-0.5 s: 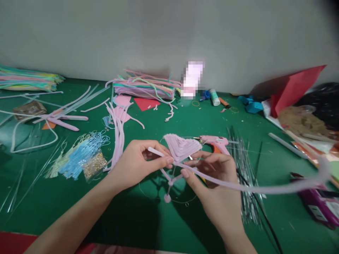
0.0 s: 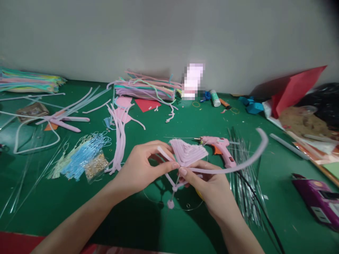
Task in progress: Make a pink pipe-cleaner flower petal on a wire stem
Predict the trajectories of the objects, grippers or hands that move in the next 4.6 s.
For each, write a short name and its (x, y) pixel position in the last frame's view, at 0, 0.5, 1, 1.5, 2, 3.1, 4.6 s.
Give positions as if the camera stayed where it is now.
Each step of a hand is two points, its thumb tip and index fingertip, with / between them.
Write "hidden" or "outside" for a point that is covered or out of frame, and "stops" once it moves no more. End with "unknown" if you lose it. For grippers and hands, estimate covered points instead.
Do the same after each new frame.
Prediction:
pink pipe-cleaner petal on wire frame: (185, 157) (185, 158) (186, 156) (187, 157) (187, 158) (183, 160) (173, 150)
long pink pipe cleaner: (229, 170) (222, 170) (219, 168) (223, 169) (217, 169) (216, 166) (221, 168)
left hand: (180, 163)/(175, 164) (175, 160)/(167, 151) (158, 148)/(169, 151) (153, 140)/(168, 141) (158, 143)/(167, 144) (179, 166)/(174, 160) (174, 159)/(173, 163)
right hand: (179, 168)/(182, 174) (179, 169)/(182, 177) (180, 168)/(182, 173) (181, 167)/(183, 173) (182, 169)/(185, 174) (177, 171)/(178, 175) (252, 157)/(266, 142)

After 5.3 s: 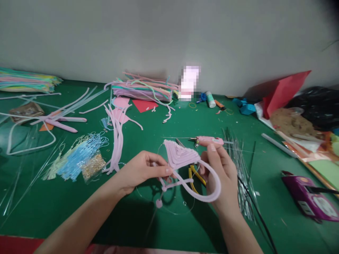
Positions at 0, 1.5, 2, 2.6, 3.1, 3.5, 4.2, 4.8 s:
pink pipe-cleaner petal on wire frame: (179, 158) (172, 150) (177, 157) (176, 159) (176, 159) (179, 155) (180, 156) (181, 156)
long pink pipe cleaner: (208, 199) (197, 145) (198, 154) (197, 156) (196, 158) (201, 153) (201, 152) (204, 152)
left hand: (175, 171)/(173, 176) (171, 164)/(165, 169) (174, 169)/(170, 171) (175, 168)/(169, 171) (175, 168)/(168, 170) (177, 177)/(172, 178) (184, 184)/(176, 182) (183, 183)/(176, 183)
right hand: (207, 147)/(200, 144) (206, 155)/(200, 156) (177, 166)/(175, 168) (175, 169)/(175, 175) (175, 168)/(175, 177) (176, 167)/(176, 170) (175, 166)/(175, 171) (178, 164)/(177, 172)

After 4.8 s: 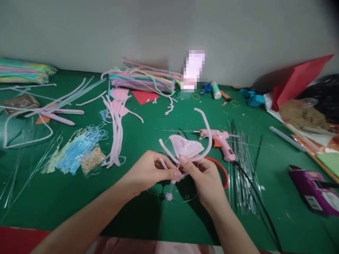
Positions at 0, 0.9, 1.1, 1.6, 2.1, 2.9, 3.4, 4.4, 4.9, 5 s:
pink pipe-cleaner petal on wire frame: (184, 150) (182, 155) (181, 157) (176, 161) (174, 160) (180, 162) (180, 162) (177, 165) stops
long pink pipe cleaner: (209, 145) (206, 153) (204, 154) (199, 154) (197, 154) (202, 156) (202, 156) (200, 156) stops
left hand: (186, 178)/(178, 177) (169, 147)/(165, 154) (168, 146)/(163, 156) (166, 147)/(162, 156) (167, 145)/(168, 148) (170, 152)/(170, 153) (172, 156)/(166, 153) (166, 153)/(162, 154) (165, 157)/(164, 153) (165, 158)/(164, 154)
right hand: (181, 158)/(179, 166) (178, 166)/(177, 168) (175, 170)/(175, 170) (169, 173)/(170, 175) (168, 170)/(167, 172) (170, 168)/(169, 166) (170, 169)/(169, 166) (166, 173)/(167, 169) stops

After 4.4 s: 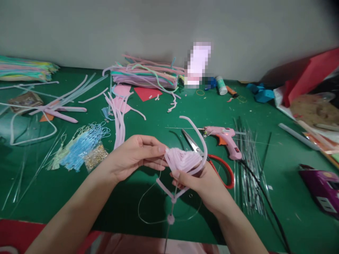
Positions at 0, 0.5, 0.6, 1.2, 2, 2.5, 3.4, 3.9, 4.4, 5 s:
pink pipe-cleaner petal on wire frame: (181, 163) (180, 163) (180, 163) (188, 156) (181, 144) (180, 132) (177, 144) (178, 145) (178, 149) (175, 146)
long pink pipe cleaner: (205, 155) (203, 155) (204, 155) (210, 148) (195, 120) (157, 111) (148, 120) (149, 121) (148, 124) (144, 121)
left hand: (170, 151)/(165, 152) (168, 155)/(167, 151) (168, 156)/(167, 152) (176, 155)/(182, 154) (180, 162)/(182, 146) (168, 144)/(165, 131) (177, 158)/(175, 160) (179, 159)/(179, 160) (183, 165)/(180, 164) (180, 161)/(177, 162)
right hand: (170, 172)/(170, 168) (169, 173)/(170, 169) (169, 173)/(170, 168) (183, 167)/(180, 166) (173, 162)/(179, 147) (177, 155)/(176, 142) (174, 158)/(175, 158) (178, 157)/(180, 160) (184, 154)/(187, 154) (200, 143)/(194, 148)

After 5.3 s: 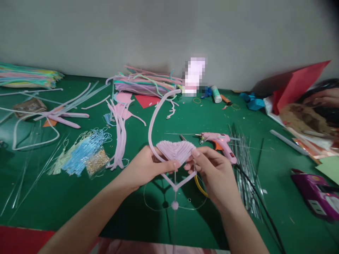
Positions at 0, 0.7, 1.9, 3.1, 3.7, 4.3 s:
left hand: (183, 164)/(184, 160) (176, 158)/(176, 162) (177, 157)/(178, 152) (178, 165)/(179, 158) (174, 166)/(169, 169) (176, 169)/(172, 174)
right hand: (192, 151)/(190, 158) (180, 161)/(180, 165) (169, 168)/(172, 172) (169, 170)/(173, 174) (177, 161)/(179, 167) (182, 159)/(184, 162)

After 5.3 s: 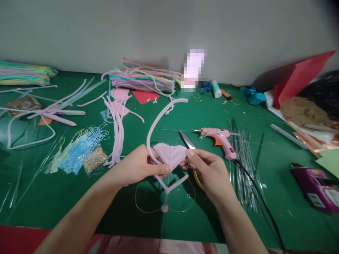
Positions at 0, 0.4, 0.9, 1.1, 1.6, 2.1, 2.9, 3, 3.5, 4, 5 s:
pink pipe-cleaner petal on wire frame: (171, 158) (171, 158) (170, 157) (170, 157) (172, 157) (172, 158) (173, 156) (173, 156) (172, 156) (170, 161) (164, 168)
long pink pipe cleaner: (149, 134) (150, 134) (149, 133) (149, 133) (148, 131) (150, 134) (148, 131) (148, 131) (148, 132) (152, 135) (160, 139)
left hand: (174, 170)/(170, 172) (174, 170)/(171, 169) (174, 169)/(170, 170) (174, 169)/(172, 168) (175, 169)/(173, 169) (177, 171)/(175, 167) (176, 169)/(172, 173) (177, 169)/(172, 173) (176, 169)/(174, 170) (179, 164)/(172, 167) (177, 162)/(168, 168)
right hand: (187, 152)/(182, 156) (188, 151)/(181, 158) (186, 152)/(185, 159) (186, 152)/(184, 160) (190, 150)/(186, 156) (189, 152)/(187, 158) (179, 158)/(179, 166) (179, 159)/(179, 167) (188, 153)/(187, 159) (185, 155)/(186, 160) (177, 159)/(179, 166)

